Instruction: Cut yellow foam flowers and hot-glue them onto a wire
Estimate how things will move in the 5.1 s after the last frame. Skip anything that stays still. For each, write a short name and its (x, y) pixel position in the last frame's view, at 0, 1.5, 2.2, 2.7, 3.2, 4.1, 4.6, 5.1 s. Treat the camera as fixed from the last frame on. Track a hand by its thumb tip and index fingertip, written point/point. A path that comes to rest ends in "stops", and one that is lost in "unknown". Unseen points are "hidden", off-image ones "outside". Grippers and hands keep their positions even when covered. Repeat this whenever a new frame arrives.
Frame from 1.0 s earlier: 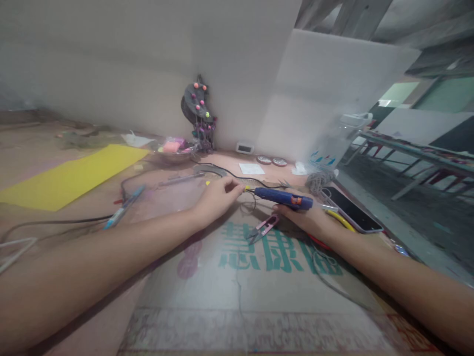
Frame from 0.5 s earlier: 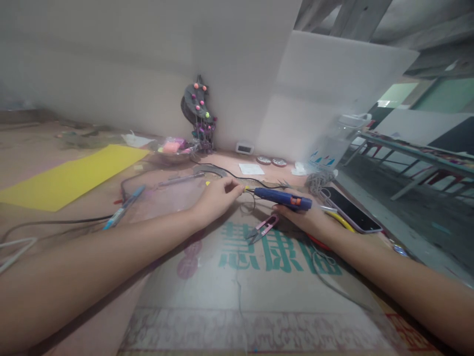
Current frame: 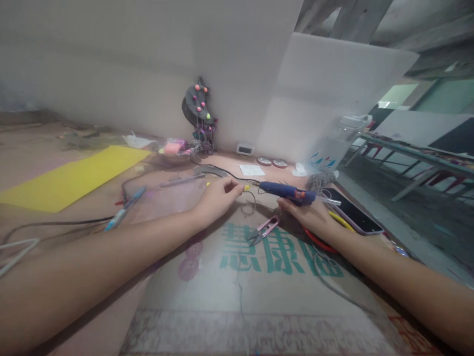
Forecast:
blue hot glue gun: (290, 193) (276, 165) stops
thin wire with yellow foam flower: (247, 188) (249, 192) (250, 195) (252, 200) stops
left hand: (243, 186)/(242, 194) (247, 190)/(245, 197) (247, 193)/(245, 200) (251, 199)/(247, 207) (249, 196)/(246, 203) (250, 198)/(247, 205) (252, 203)/(249, 208) (250, 202)/(247, 208)
right hand: (278, 198)/(279, 204) (255, 191)/(251, 177) (260, 191)/(258, 194) (256, 196)/(252, 198) (256, 200)/(249, 195) (252, 199)/(252, 204) stops

